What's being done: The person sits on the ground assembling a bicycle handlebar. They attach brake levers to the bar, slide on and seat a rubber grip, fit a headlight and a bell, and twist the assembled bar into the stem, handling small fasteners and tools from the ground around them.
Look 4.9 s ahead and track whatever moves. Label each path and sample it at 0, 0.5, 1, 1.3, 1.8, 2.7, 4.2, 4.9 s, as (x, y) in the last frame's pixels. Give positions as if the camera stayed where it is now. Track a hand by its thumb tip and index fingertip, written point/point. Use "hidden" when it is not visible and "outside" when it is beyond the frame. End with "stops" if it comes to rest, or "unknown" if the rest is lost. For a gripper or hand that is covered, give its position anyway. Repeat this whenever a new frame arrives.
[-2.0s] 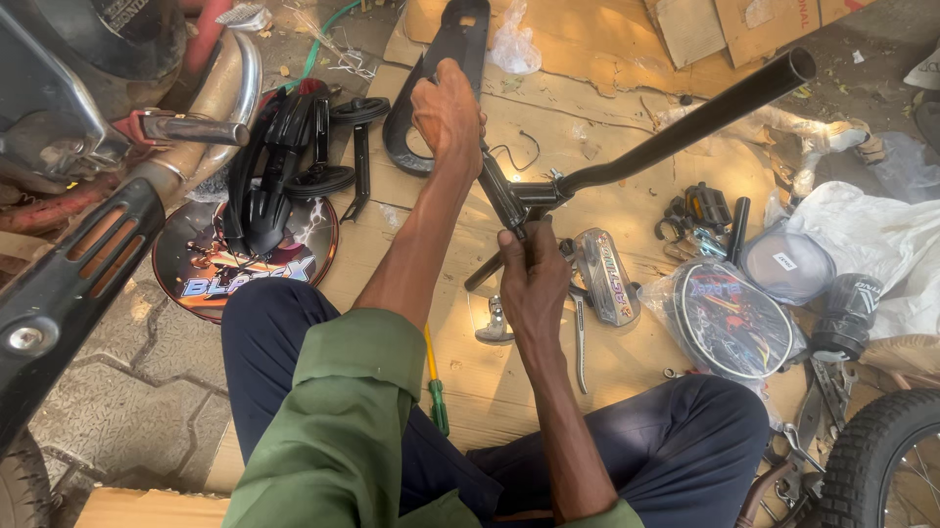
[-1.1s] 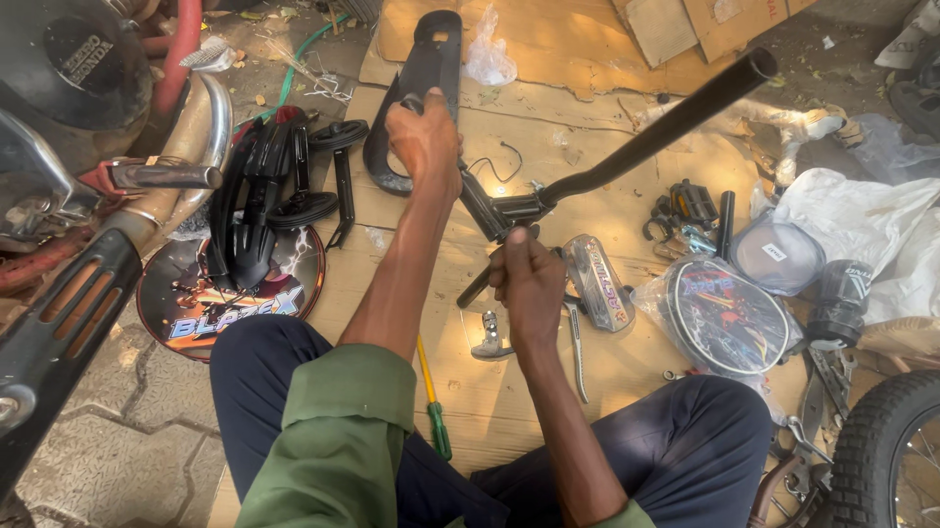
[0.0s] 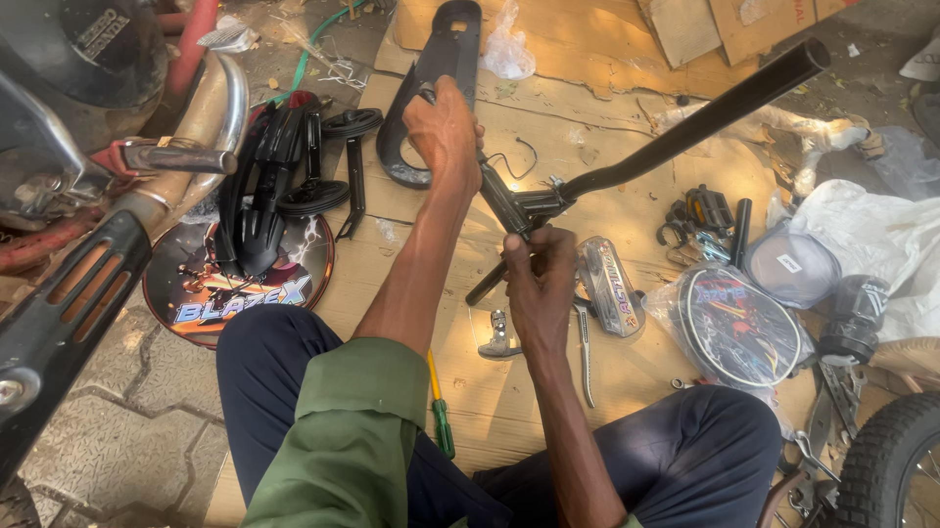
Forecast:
black handlebar with stem: (561, 195) (558, 195) (561, 197) (561, 197) (557, 200) (565, 196) (575, 151) (518, 183)
left hand: (445, 82)/(459, 103) (443, 86)/(456, 103) (457, 81)/(460, 99) (444, 77)/(458, 105) (446, 66)/(455, 106) (426, 69)/(462, 101) (434, 137)/(453, 136) (489, 192)/(476, 140)
right hand: (515, 236)/(527, 243) (530, 229)/(505, 261) (499, 244)/(508, 261) (524, 229)/(512, 255) (508, 260)/(534, 256) (535, 232)/(531, 264) (589, 264)/(577, 277) (586, 249)/(597, 227)

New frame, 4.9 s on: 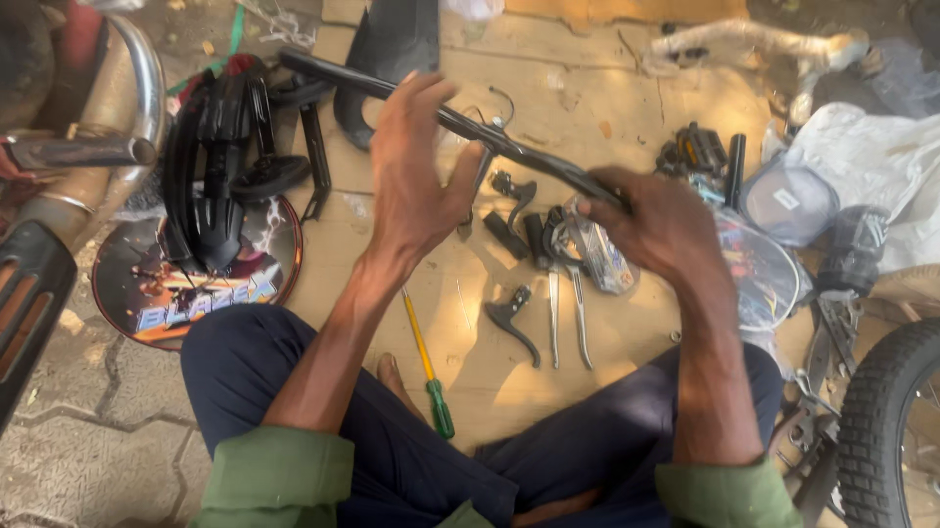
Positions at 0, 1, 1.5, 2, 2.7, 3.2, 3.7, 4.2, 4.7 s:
black handlebar with stem: (496, 141) (448, 145) stops
black brake lever: (510, 318) (510, 318) (510, 318) (510, 318) (722, 202) (704, 55) (672, 59) (655, 67) (658, 72)
silver plastic-wrapped headlight: (602, 246) (593, 234) (621, 239) stops
left hand: (464, 154)/(443, 97) (686, 135)/(630, 143) (655, 160)/(605, 155) (659, 158)/(601, 146) (627, 141)/(605, 131) (629, 130)/(602, 60) (617, 127)/(563, 16) (608, 129)/(558, 26) (607, 174)/(664, 52)
right hand: (576, 208)/(586, 181) (586, 280)/(611, 236) (553, 239)/(558, 222) (528, 277)/(514, 266) (737, 138)/(683, 130) outside/(621, 58) (615, 20)/(607, 82) (588, 50)/(586, 79) (664, 21)/(593, 50)

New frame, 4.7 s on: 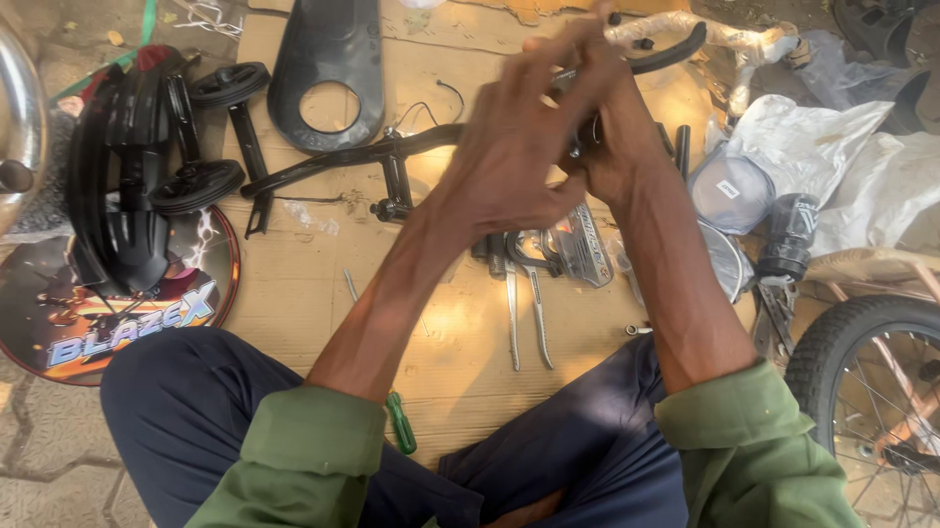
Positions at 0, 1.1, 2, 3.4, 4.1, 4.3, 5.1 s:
black handlebar with stem: (391, 148) (384, 147) (382, 151) (385, 160) (376, 151) (361, 150) (368, 155)
black brake lever: (602, 76) (504, 84) (481, 89) (488, 107) (460, 94) (449, 89) (458, 95)
black rubber grip: (496, 254) (498, 257) (628, 143) (599, 167) (563, 128) (540, 123) (537, 145)
left hand: (559, 175)/(608, 55) (508, 154)/(508, 71) (488, 133)/(477, 74) (493, 147)/(469, 93) (486, 144)/(458, 80) (469, 136)/(445, 77) (480, 144)/(449, 90)
right hand: (607, 20)/(539, 47) (508, 260)/(507, 236) (604, 172)/(601, 105) (557, 194)/(574, 178) (594, 50)/(530, 129) (587, 188)/(569, 193) (718, 357)/(744, 359)

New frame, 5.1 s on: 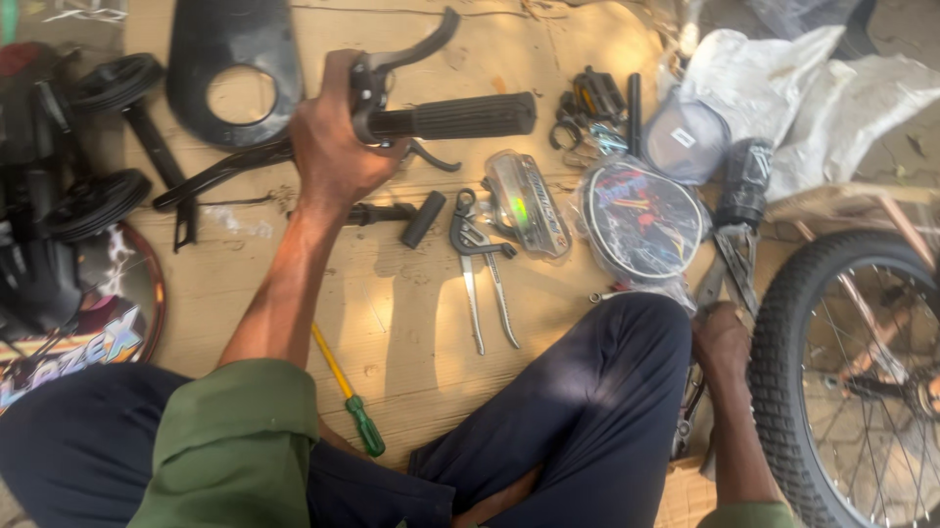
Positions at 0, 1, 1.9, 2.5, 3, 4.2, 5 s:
black handlebar with stem: (289, 148) (300, 141) (304, 118) (307, 125) (306, 128) (409, 182) (376, 184)
black brake lever: (378, 69) (389, 56) (382, 27) (386, 25) (388, 28) outside (273, 14)
black rubber grip: (473, 116) (492, 92) (479, 7) (478, 29) (469, 39) outside outside
flat steel multi-spanner: (715, 282) (692, 375) (806, 218) (794, 203) (738, 173) (471, 287) (471, 287)
left hand: (413, 121)/(367, 65) (415, 102)/(373, 55) (402, 57)/(367, 14) (405, 74)/(370, 24) (403, 79)/(368, 28) (410, 3)/(388, 17) (308, 10)/(311, 20)
right hand: (689, 308)/(714, 306) (680, 314)/(676, 316) (860, 143)/(885, 125) (682, 112)/(675, 115) (662, 117)/(656, 116) (457, 331)/(454, 286) (452, 335)/(448, 287)

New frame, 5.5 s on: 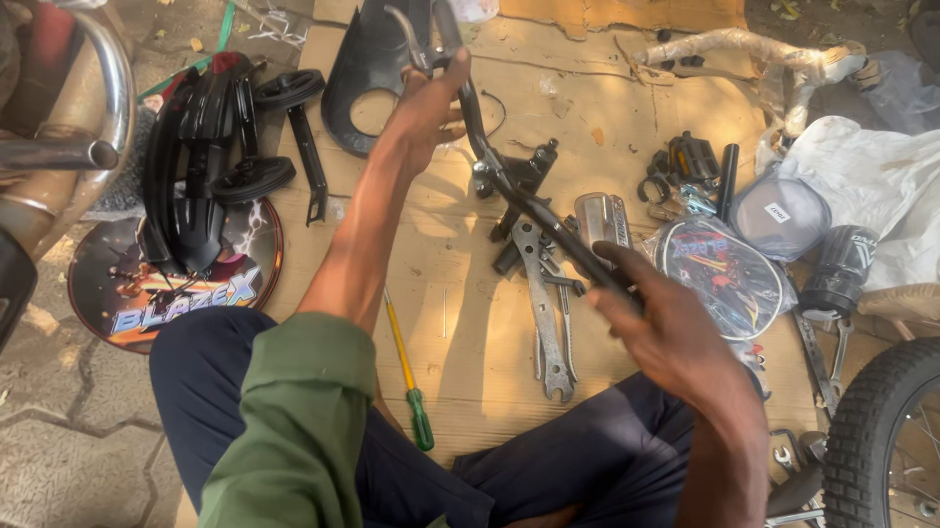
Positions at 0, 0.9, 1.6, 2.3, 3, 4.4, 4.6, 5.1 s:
black handlebar with stem: (492, 169) (477, 139) (455, 135) (453, 136) (472, 135) (455, 134) (447, 132) (445, 133)
black brake lever: (419, 53) (434, 96) (388, 86) stops
black brake lever: hidden hidden (561, 178) (655, 168) (664, 166) (528, 193) (528, 196) (508, 196)
black rubber grip: (445, 22) hidden (408, 75) stops
black rubber grip: (508, 258) (508, 258) (508, 258) (508, 258) (508, 258) (508, 258) (508, 259) (553, 277)
left hand: (463, 47)/(452, 70) (580, 179)/(542, 155) (550, 151)/(532, 147) (550, 148)/(518, 146) (638, 178)/(591, 169) (552, 161)/(558, 136) (544, 169)/(548, 121) (529, 175)/(531, 121)
right hand: (584, 295)/(594, 249) (648, 189)/(634, 138) (580, 176)/(582, 177) (722, 179)/(705, 201) (716, 178)/(717, 190) (567, 251)/(557, 249) (511, 267)/(507, 245) (564, 273)/(549, 265)

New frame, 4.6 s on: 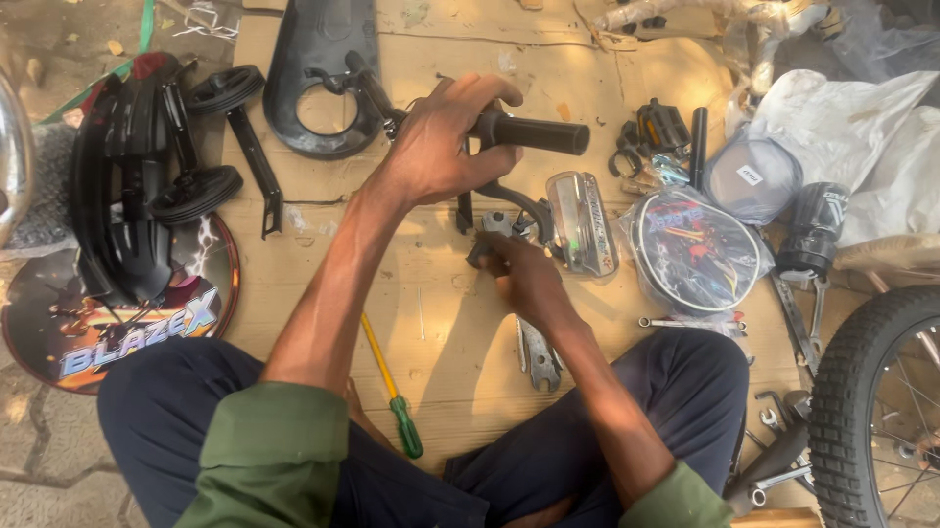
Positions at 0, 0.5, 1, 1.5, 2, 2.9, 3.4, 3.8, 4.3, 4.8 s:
black handlebar with stem: (402, 126) (402, 126) (402, 124) (402, 125) (409, 122) (422, 124) (416, 104) (419, 112) (423, 111) (427, 108)
black brake lever: (335, 81) (334, 80) (331, 78) (331, 78) (337, 75) (347, 72) (371, 66) stops
black brake lever: (496, 186) (476, 188) (483, 185) (491, 187) (502, 175) (519, 180) (485, 164) (489, 161) (496, 159) (504, 157)
black rubber grip: (357, 65) (357, 64) (354, 61) (352, 62) (354, 59) (358, 54) (391, 56) stops
black rubber grip: (482, 254) (533, 269) (616, 172) (630, 151) (618, 147) (609, 155) (562, 129) (573, 129) stops
flat steel multi-spanner: (529, 315) (529, 315) (529, 315) (529, 315) (529, 315) (529, 315) (514, 297) (668, 299) (703, 255) (800, 295)
left hand: (510, 157)/(509, 104) (495, 163)/(492, 105) (501, 155)/(476, 153) (506, 156)/(485, 146) (493, 72)/(480, 117) (509, 91)/(489, 136) (487, 75)/(468, 128) (488, 61)/(475, 121) (493, 50)/(471, 117) (496, 54)/(480, 122)
right hand: (488, 257)/(482, 234) (542, 259)/(527, 252) (587, 193)/(609, 140) (588, 136)/(600, 166) (576, 163)/(619, 144) (534, 254)/(559, 242) (521, 328)/(547, 313) (661, 261)/(667, 261) (679, 225)/(701, 220) (715, 247)/(736, 236)

